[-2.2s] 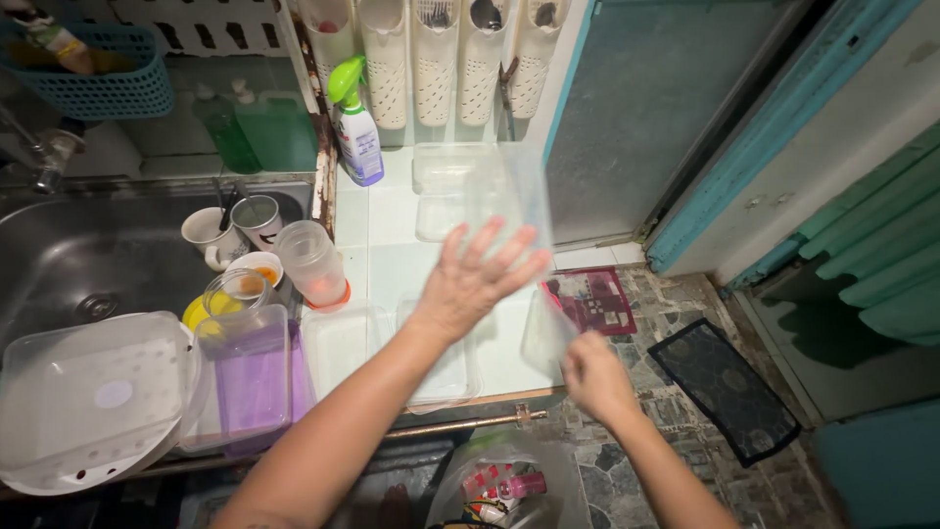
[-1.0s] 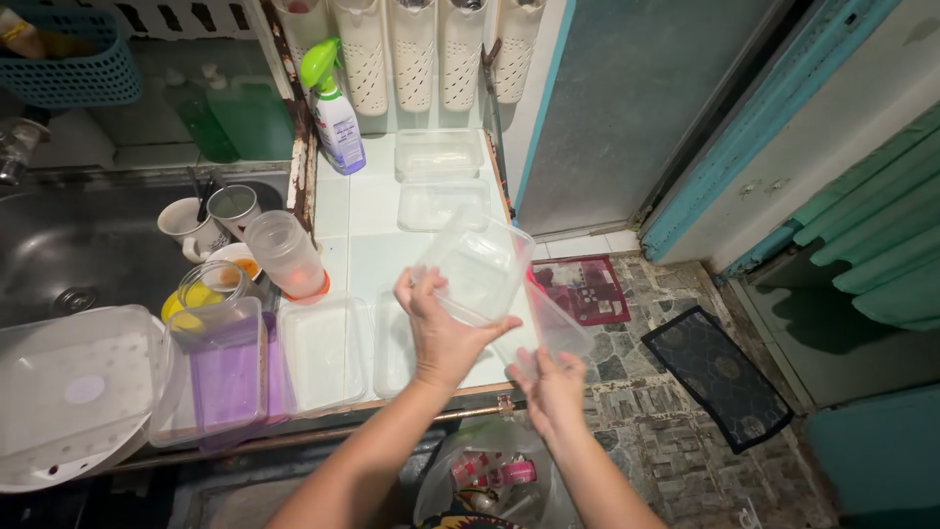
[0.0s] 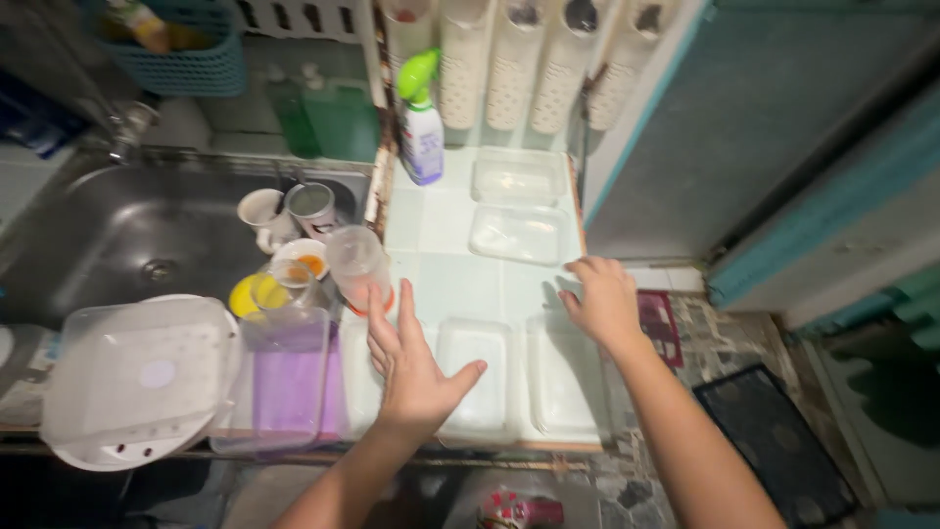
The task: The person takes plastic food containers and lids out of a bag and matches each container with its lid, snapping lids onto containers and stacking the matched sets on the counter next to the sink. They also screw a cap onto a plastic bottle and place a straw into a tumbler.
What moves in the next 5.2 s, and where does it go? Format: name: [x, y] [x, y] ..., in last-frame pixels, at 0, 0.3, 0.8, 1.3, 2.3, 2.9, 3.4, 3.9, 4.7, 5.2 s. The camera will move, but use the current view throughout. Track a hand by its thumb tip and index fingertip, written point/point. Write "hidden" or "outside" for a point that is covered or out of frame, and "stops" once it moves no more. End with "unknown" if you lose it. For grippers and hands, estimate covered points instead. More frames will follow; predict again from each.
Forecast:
shallow clear container: [515, 235] [515, 235] [499, 242] [499, 266] [477, 288] [483, 281] [472, 268] [483, 267] [428, 254] [392, 219]
clear rectangular lid: [515, 231] [515, 231] [502, 237] [523, 267] [495, 294] [500, 288] [518, 297] [509, 277] [546, 226] [474, 265]
left hand: [480, 365]/[399, 284] [453, 353]/[420, 287] [469, 331]/[459, 304] [518, 322]/[460, 232] [482, 296]/[488, 267] [482, 288]/[472, 252] [487, 289]/[447, 246] [510, 319]/[445, 234] [404, 261]/[417, 211] [351, 250]/[373, 198]
right hand: [564, 297]/[570, 271] [561, 268]/[555, 268] [542, 266]/[547, 259] [531, 361]/[535, 252] [517, 386]/[501, 278] [522, 376]/[504, 296] [542, 355]/[526, 284] [530, 351]/[522, 290] [609, 211]/[612, 183] [487, 237]/[501, 237]

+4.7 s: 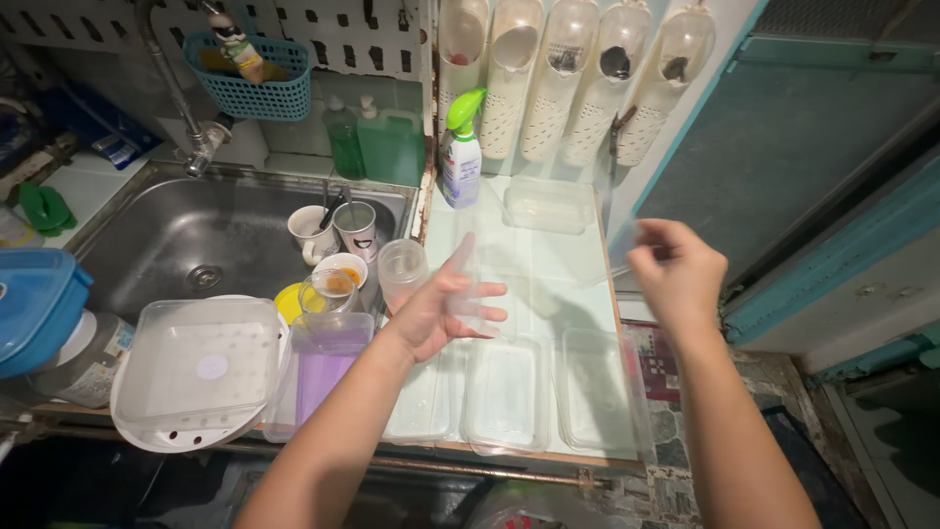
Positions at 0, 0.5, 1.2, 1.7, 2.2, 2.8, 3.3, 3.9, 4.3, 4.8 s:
shallow clear container: [473, 279] [445, 250] [472, 275] stops
clear rectangular lid: [587, 257] [512, 296] [497, 286] [468, 279] stops
deep clear container: [546, 204] [546, 204] [546, 204] [546, 204] [533, 271] [542, 287] [543, 285] [539, 282] [534, 274] [525, 266]
clear container lid: [546, 198] [546, 198] [546, 198] [546, 198] [544, 268] [562, 293] [566, 292] [566, 284] [562, 277] [557, 273]
left hand: [463, 279]/[469, 240] [418, 268]/[430, 227] [461, 244]/[457, 222] [470, 260]/[469, 243] [535, 312]/[490, 208] [540, 320]/[564, 249] [540, 319]/[571, 247] [526, 311]/[568, 240] [542, 312]/[578, 279] [538, 317]/[573, 296]
right hand: [640, 249]/[644, 225] [521, 270]/[533, 271] [517, 267]/[537, 263] [559, 225]/[554, 214] [568, 295]/[571, 287] [563, 357]/[566, 274] [570, 362]/[561, 277] [578, 350]/[580, 262] [586, 301]/[577, 255] [575, 326]/[570, 251]

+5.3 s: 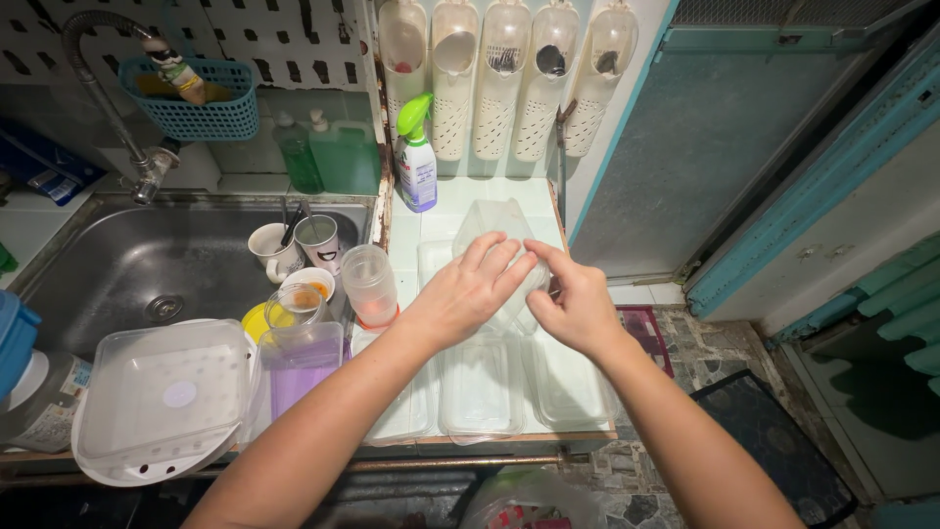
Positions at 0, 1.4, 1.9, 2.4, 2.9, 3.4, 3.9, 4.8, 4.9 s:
deep clear container: [496, 257] [520, 268] stops
clear container lid: [526, 262] [507, 273] [507, 273] [507, 273] [507, 273] [507, 273] [507, 273] hidden hidden
oval lid with red clip: hidden hidden hidden hidden hidden [623, 524] [517, 341] [495, 239] [492, 239]
oval tier container with red clips: hidden hidden hidden hidden hidden outside [522, 389] [485, 275] [482, 274]
oval tier container with red clips: hidden hidden hidden hidden hidden outside [519, 443] [474, 323] [473, 318]
oval base container: hidden hidden hidden hidden hidden outside [518, 503] [464, 367] [463, 361]
translucent plastic bag: [535, 504] [535, 504] [535, 504] outside outside [529, 528] [529, 528] hidden hidden
left hand: [495, 287]/[529, 252] [519, 306]/[495, 258] [622, 512]/[646, 501] [487, 526]/[502, 500] [487, 515]/[499, 491] outside/[557, 510] [516, 444]/[475, 358] [480, 312]/[439, 246] [479, 313]/[435, 250]
right hand: [538, 293]/[531, 242] [639, 334]/[645, 324] [649, 492]/[649, 508] outside [491, 520]/[496, 525] outside [611, 467]/[618, 384] [530, 287]/[543, 265] [527, 288]/[538, 267]

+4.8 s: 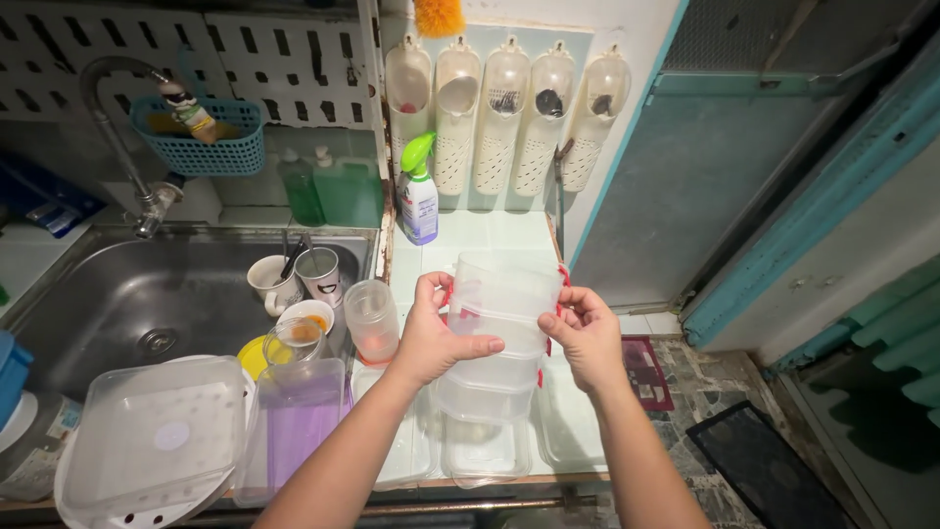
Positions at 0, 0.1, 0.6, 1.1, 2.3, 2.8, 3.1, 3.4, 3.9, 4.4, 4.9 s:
oval lid with red clip: [508, 270] [505, 269] [504, 279] [541, 188] [514, 233] stops
oval tier container with red clips: [501, 306] [498, 305] [496, 314] [445, 322] [495, 313] [500, 322] [494, 328] [515, 263] [466, 231] [466, 241] [466, 241]
oval tier container with red clips: [492, 353] [490, 349] [484, 356] [440, 348] [496, 352] [496, 366] [492, 374] [459, 356] [379, 293] [423, 306] [492, 306]
oval base container: [483, 397] [481, 391] [470, 393] [432, 364] [494, 380] [488, 403] [488, 405] [448, 389] [377, 306] [421, 333] [490, 343]
left hand: [500, 342]/[457, 278] [498, 343]/[452, 282] [491, 357]/[444, 293] [454, 353]/[397, 296] [477, 331]/[439, 280] [489, 357]/[443, 309] [499, 376]/[434, 292] [456, 381]/[412, 287] [381, 318]/[327, 249] [416, 306]/[371, 253] [493, 312]/[438, 252]
right hand: [545, 316]/[556, 294] [541, 317]/[550, 297] [536, 319]/[543, 278] [551, 205]/[560, 210] [549, 329]/[545, 306] [576, 346]/[568, 294] [525, 358]/[546, 339] [541, 280]/[561, 275] [463, 245]/[485, 237] [482, 306]/[468, 284] [572, 311]/[558, 287]

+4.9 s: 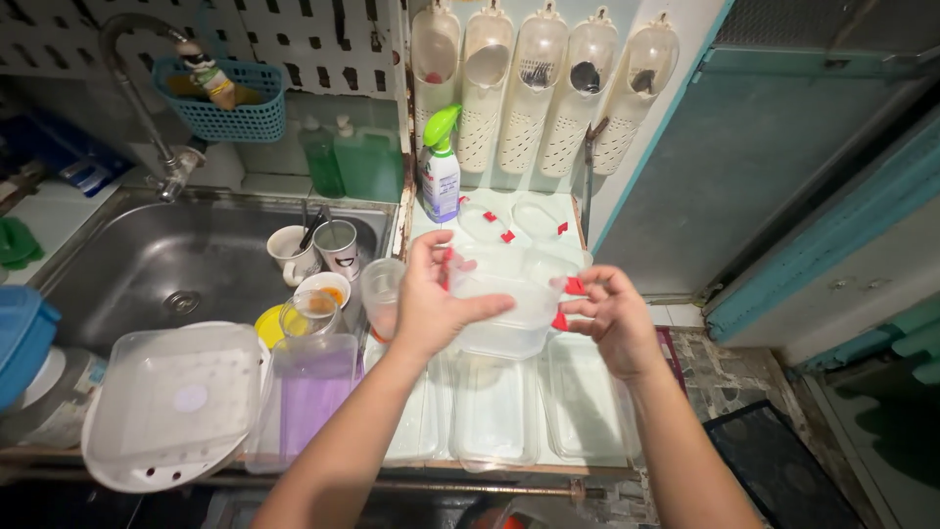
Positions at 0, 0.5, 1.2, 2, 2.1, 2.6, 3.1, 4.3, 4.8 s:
oval tier container with red clips: [507, 294] [518, 262] [434, 226] [431, 223] [429, 223] [419, 225] stops
oval base container: [502, 335] [516, 329] [598, 256] [546, 239] [521, 219] [485, 214] stops
clear square container: [176, 397] [176, 397] [176, 397] [176, 397] [176, 397] [176, 397] [176, 397] [146, 289] [247, 281]
square lid with round sticker: [188, 398] [188, 398] [188, 398] [188, 398] [188, 398] [188, 398] [188, 398] [167, 380] [118, 314]
left hand: [508, 303]/[453, 233] [513, 272]/[462, 231] [452, 219]/[422, 200] [444, 188]/[442, 187] [425, 198]/[426, 193] [315, 237]/[316, 238] [35, 380]/[80, 402] [92, 418]/[59, 384] [21, 380]/[20, 326]
right hand: [593, 305]/[580, 278] [549, 350]/[550, 296] [609, 279]/[617, 290] [549, 237]/[568, 234] [525, 219]/[543, 219] [505, 242]/[507, 228] [388, 378]/[418, 383] [173, 368]/[163, 350] [250, 302]/[273, 276]

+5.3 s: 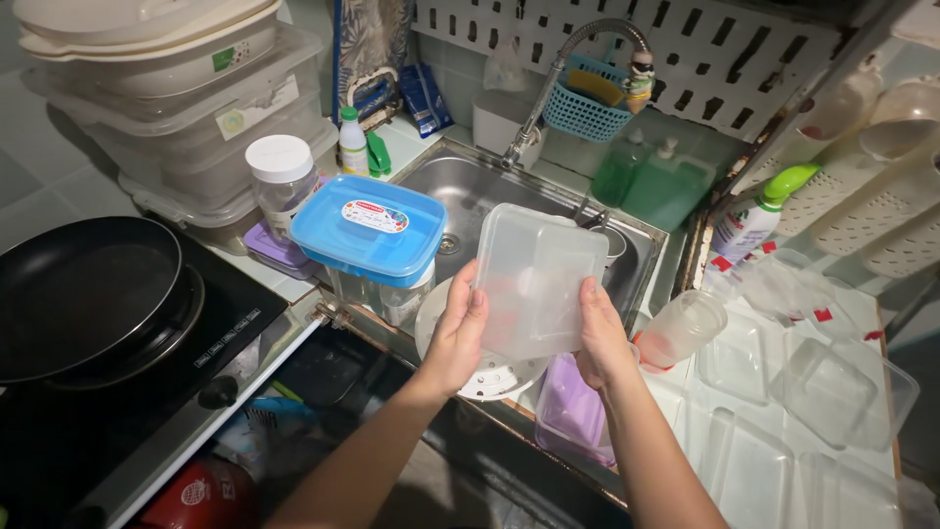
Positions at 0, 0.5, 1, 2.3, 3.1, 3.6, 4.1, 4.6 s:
clear square container: [535, 288] [515, 296] [525, 279] [430, 201] [364, 202] [351, 222] stops
square lid with round sticker: [540, 272] [514, 280] [530, 268] [427, 186] [365, 188] [358, 206] stops
narrow clear rectangular container: [576, 408] [576, 408] [576, 408] [576, 408] [576, 408] [615, 389] [547, 294] [540, 304]
purple rectangular lid: [573, 411] [573, 411] [573, 411] [573, 411] [573, 411] [573, 411] [573, 411] [573, 465]
left hand: [478, 290]/[485, 258] [505, 351]/[532, 332] [462, 292]/[470, 257] [355, 81]/[400, 140] [392, 203]/[399, 176] [559, 342]/[565, 319] [522, 333]/[498, 265] [486, 334]/[501, 253]
right hand: [590, 280]/[565, 273] [620, 278]/[568, 272] [565, 347]/[575, 282] [508, 229]/[490, 230] [561, 213]/[560, 229] [612, 454]/[602, 434] [561, 461]/[594, 424] [650, 487]/[644, 462]

